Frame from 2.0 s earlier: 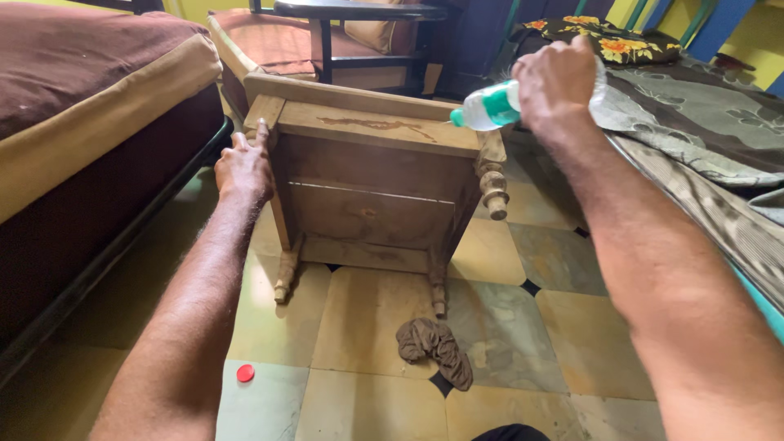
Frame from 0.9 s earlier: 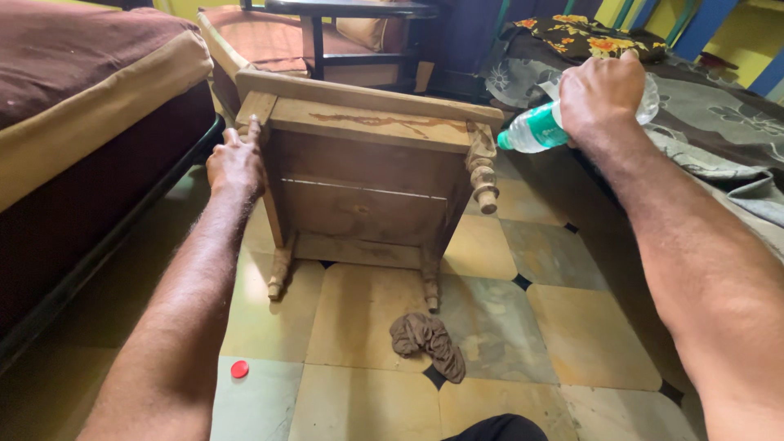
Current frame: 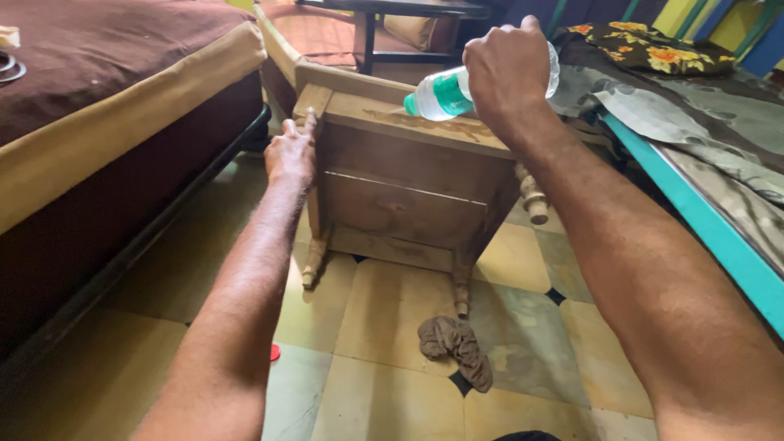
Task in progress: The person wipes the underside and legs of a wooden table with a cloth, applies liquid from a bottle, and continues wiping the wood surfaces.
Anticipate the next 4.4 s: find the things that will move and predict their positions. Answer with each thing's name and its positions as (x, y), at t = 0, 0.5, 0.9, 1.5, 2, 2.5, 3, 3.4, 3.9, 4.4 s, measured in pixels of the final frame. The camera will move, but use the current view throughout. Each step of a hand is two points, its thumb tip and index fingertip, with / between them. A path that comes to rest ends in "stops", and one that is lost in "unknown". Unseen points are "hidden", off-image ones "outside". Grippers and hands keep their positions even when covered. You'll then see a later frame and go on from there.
clear plastic bottle with green cap: (475, 87) (418, 68) (459, 72) (555, 94) (605, 115) (530, 114) (503, 112) (462, 171) (388, 264) (394, 276)
left hand: (297, 157)/(309, 106) (299, 151)/(308, 106) (297, 154)/(308, 106) (299, 154)/(310, 107) (295, 160)/(310, 106) (298, 158)/(312, 104) (297, 146)/(311, 102) (287, 153)/(303, 105) (294, 151)/(310, 113) (411, 288)/(386, 249)
right hand: (486, 68)/(484, 78) (433, 54)/(435, 55) (478, 55)/(475, 56) (565, 79)/(568, 83) (617, 104)/(622, 106) (527, 91)/(531, 102) (501, 135)/(518, 108) (434, 184)/(464, 168) (366, 269)/(391, 256) (382, 286)/(395, 278)

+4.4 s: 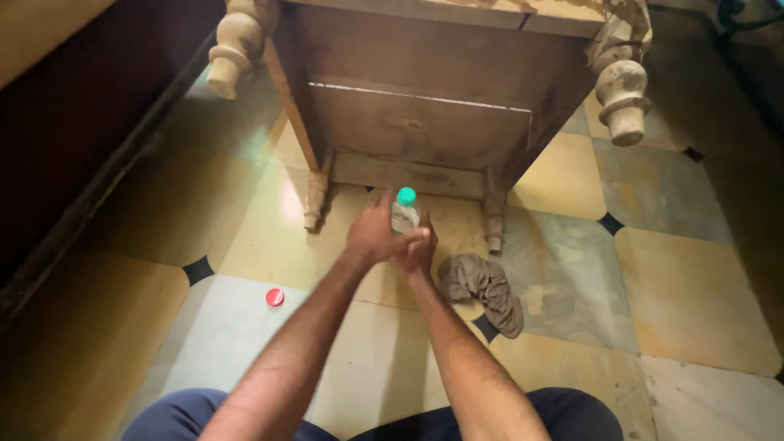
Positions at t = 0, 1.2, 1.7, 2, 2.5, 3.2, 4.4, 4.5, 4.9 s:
clear plastic bottle with green cap: (405, 218) (397, 234) stops
brown cloth rag: (483, 289) (469, 149) outside outside outside outside outside outside outside
left hand: (425, 234)/(393, 184) (299, 24)/outside (267, 28)/outside (293, 64)/outside (277, 72)/outside (297, 77)/outside (280, 49)/outside (284, 50)/outside (304, 69)/outside
right hand: (393, 228)/(410, 217) (497, 143)/(512, 124) outside outside outside outside outside outside outside

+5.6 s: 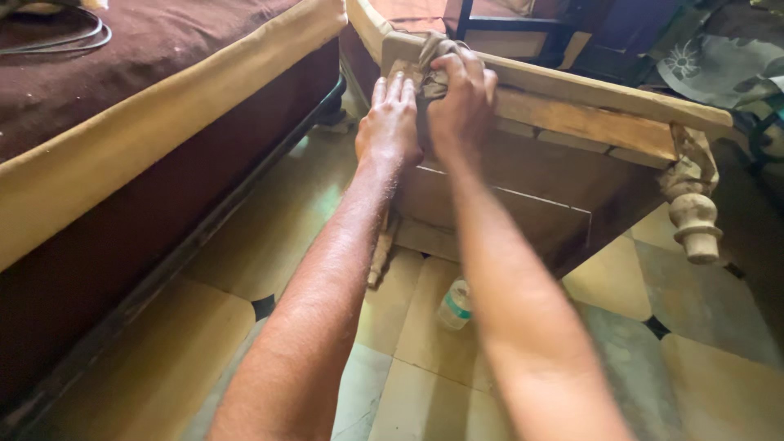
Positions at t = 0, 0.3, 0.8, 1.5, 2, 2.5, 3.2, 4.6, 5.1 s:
brown cloth rag: (435, 67) (457, 94) (412, 77) (395, 86) (389, 74) (390, 57) (395, 88) (388, 88) (381, 97)
left hand: (412, 148)/(405, 78) (420, 146)/(404, 75) (405, 111)/(383, 97) (401, 118)/(384, 110) (398, 119)/(381, 110) (392, 114)/(380, 113) (395, 109)/(381, 109) (398, 138)/(372, 126) (402, 143)/(383, 133)
right hand: (446, 83)/(436, 62) (474, 88)/(464, 73) (433, 92)/(415, 61) (410, 94)/(385, 77) (414, 93)/(393, 76) (404, 81)/(394, 57) (411, 102)/(399, 86) (387, 109)/(392, 88) (382, 117)/(385, 96)

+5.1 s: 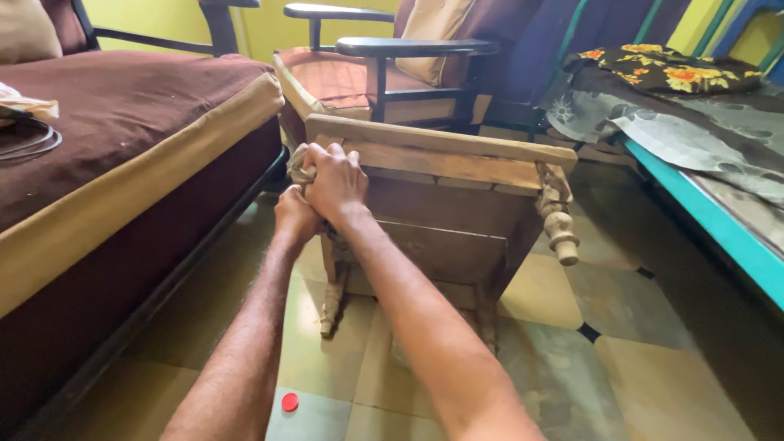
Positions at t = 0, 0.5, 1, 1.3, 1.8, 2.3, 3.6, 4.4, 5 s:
brown cloth rag: (305, 169) (311, 192) (312, 161) (335, 197) (317, 191) (315, 164) (328, 195) (311, 190) (319, 207)
left hand: (332, 202)/(317, 196) (326, 202)/(320, 187) (331, 196)/(321, 192) (327, 200)/(327, 190) (327, 197)/(326, 189) (326, 205)/(319, 184) (301, 179)/(325, 184) (266, 163)/(280, 183) (336, 174)/(307, 185)
right hand: (308, 184)/(308, 168) (309, 203)/(308, 187) (320, 167)/(320, 156) (330, 202)/(328, 188) (323, 191)/(314, 176) (323, 178)/(323, 164) (315, 196)/(333, 186) (293, 209)/(296, 192) (341, 168)/(329, 173)

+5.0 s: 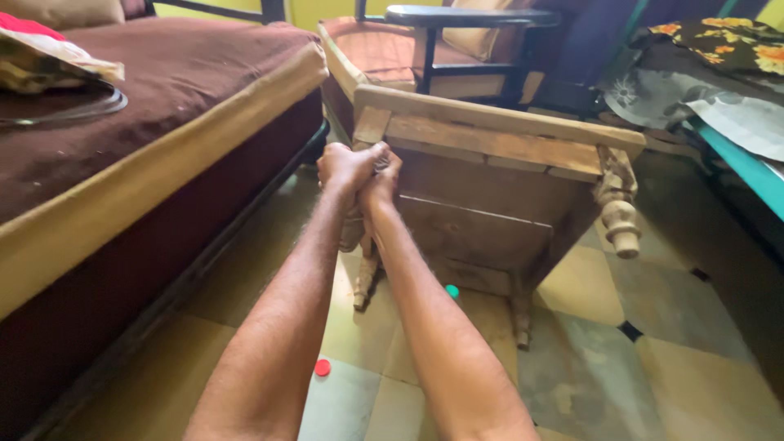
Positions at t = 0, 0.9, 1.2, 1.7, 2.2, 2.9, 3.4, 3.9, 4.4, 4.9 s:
brown cloth rag: (363, 184) (367, 178) (416, 179) (381, 112) (386, 139) (409, 136) (460, 145) (415, 145) (556, 151) (571, 145)
left hand: (384, 150)/(352, 160) (347, 136)/(346, 163) (391, 157)/(346, 119) (383, 146)/(360, 145) (384, 148)/(364, 145) (385, 155)/(359, 135) (384, 158)/(382, 115) (380, 159)/(401, 121) (397, 175)/(402, 123) (398, 179)/(402, 127)
right hand: (387, 145)/(374, 149) (371, 166)/(382, 149) (410, 159)/(434, 137) (376, 120)/(372, 89) (377, 140)/(365, 120) (418, 122)/(400, 105) (475, 134)/(470, 113) (419, 137)/(417, 118) (555, 144)/(559, 137) (574, 145)/(577, 135)

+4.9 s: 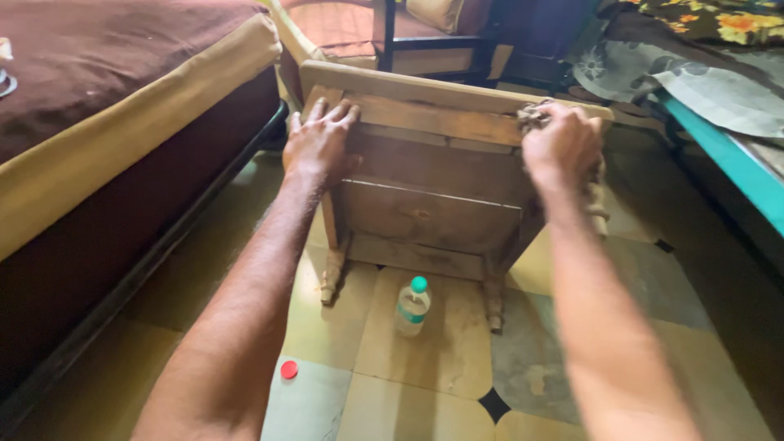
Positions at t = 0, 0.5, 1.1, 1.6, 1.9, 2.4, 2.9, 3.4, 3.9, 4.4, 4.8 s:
brown cloth rag: (539, 123) (516, 122) (519, 151) (474, 149) (478, 139) (467, 147) (461, 151) (434, 136) (579, 175) (571, 180) (569, 172)
left hand: (355, 167)/(354, 107) (353, 159)/(357, 111) (356, 163)/(356, 111) (354, 165)/(355, 114) (350, 165)/(349, 115) (344, 149)/(347, 115) (340, 142)/(341, 112) (346, 149)/(339, 116) (444, 176)/(438, 105) (484, 182)/(473, 126) (489, 194)/(478, 125)
right hand: (542, 122)/(544, 110) (498, 133)/(503, 107) (507, 165)/(514, 150) (473, 169)/(474, 148) (462, 146)/(483, 135) (446, 148)/(461, 143) (442, 159)/(454, 145) (432, 150)/(431, 128) (562, 141)/(579, 120) (563, 147)/(579, 133) (564, 134)/(579, 123)

